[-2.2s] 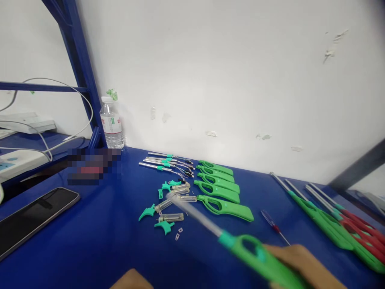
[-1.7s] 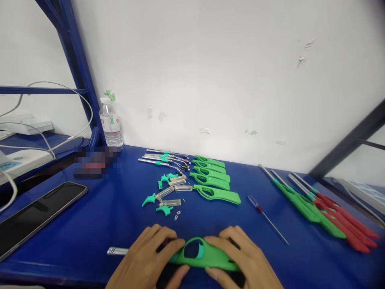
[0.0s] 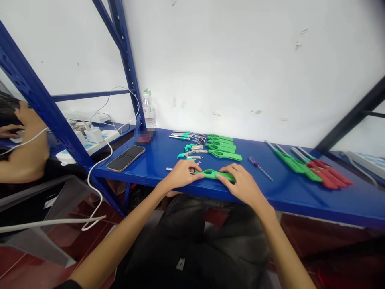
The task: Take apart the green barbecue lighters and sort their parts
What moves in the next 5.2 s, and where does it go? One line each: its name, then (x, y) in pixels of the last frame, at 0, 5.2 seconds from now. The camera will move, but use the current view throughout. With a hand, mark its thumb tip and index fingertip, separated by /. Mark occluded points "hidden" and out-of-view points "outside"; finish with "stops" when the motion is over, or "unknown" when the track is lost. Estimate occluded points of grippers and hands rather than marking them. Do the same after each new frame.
right hand: (216, 176)/(218, 174) (222, 154)/(218, 163)

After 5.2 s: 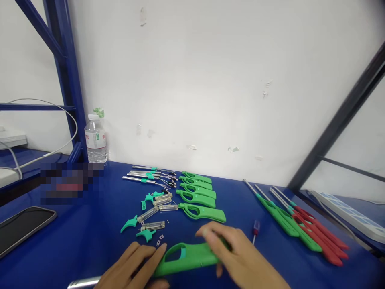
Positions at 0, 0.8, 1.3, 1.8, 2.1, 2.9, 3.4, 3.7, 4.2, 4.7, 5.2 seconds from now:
green barbecue lighter body: (189, 257) (180, 250) (174, 254) (179, 254) (182, 254) (177, 253) (181, 253) (183, 252) (181, 252) (182, 252) (176, 251)
green lighter casing cover half: hidden (180, 245) (172, 246) (220, 214) (234, 229) (230, 219) stops
clear lighter fuel tank: hidden hidden hidden (192, 245) (192, 245) (188, 243) (187, 242) (190, 238) (189, 237) (188, 235) (190, 226)
teal lighter trigger: hidden hidden hidden (170, 255) (170, 255) (163, 243) (169, 237) (168, 235) (166, 231) (167, 232) (167, 234)
metal lighter nozzle tube with teal collar: hidden hidden hidden hidden (92, 272) (112, 259) stops
right hand: (201, 227)/(195, 239) (182, 262)/(175, 243) (166, 273)/(165, 247) (214, 205)/(216, 200) (229, 208)/(231, 205) (205, 249)/(194, 244) (192, 248)/(184, 244) (191, 242)/(184, 240) (189, 236)/(182, 236) (188, 234)/(180, 233) (192, 224)/(185, 224)

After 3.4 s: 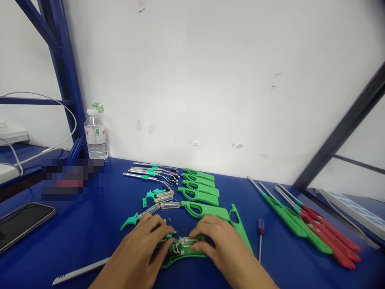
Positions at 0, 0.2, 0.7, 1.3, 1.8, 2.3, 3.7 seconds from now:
green barbecue lighter body: (182, 252) (185, 252) (182, 252) (184, 252) (178, 251) (177, 250) (174, 253)
clear lighter fuel tank: (189, 241) (192, 237) (190, 236) (187, 235) (190, 225) stops
metal lighter nozzle tube with teal collar: (103, 262) (103, 262) (103, 262) (103, 262) (103, 262) hidden (137, 172)
left hand: (166, 232)/(175, 232) (167, 236)/(179, 245) (154, 233)/(177, 240) (165, 231)/(174, 246) (157, 216)/(164, 229) unknown
right hand: (194, 246)/(186, 242) (193, 241)/(185, 238) (191, 235)/(184, 235) (189, 233)/(181, 232) (194, 223)/(187, 222) (195, 249)/(187, 232) (197, 269)/(188, 245)

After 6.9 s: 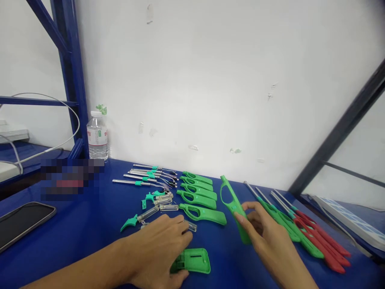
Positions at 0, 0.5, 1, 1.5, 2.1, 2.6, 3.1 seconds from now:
green barbecue lighter body: (183, 261) (192, 257) (199, 284) (192, 280) stops
green lighter casing cover half: (236, 210) (237, 205) (233, 225) (239, 241) (239, 243) (237, 242) (234, 242)
tiny metal pin: hidden hidden hidden (200, 264) (192, 264) (175, 259) hidden
left hand: (185, 280)/(178, 258) (190, 273)/(184, 254) outside/(189, 275) (202, 263)/(198, 259) (194, 267)/(192, 267) (178, 263)/(179, 261) (171, 245)/(175, 255)
right hand: (234, 211)/(238, 214) (244, 208)/(240, 209) (225, 225)/(229, 227) (232, 244)/(231, 238) (231, 243)/(229, 238) (228, 243)/(225, 238) (227, 245)/(223, 240)

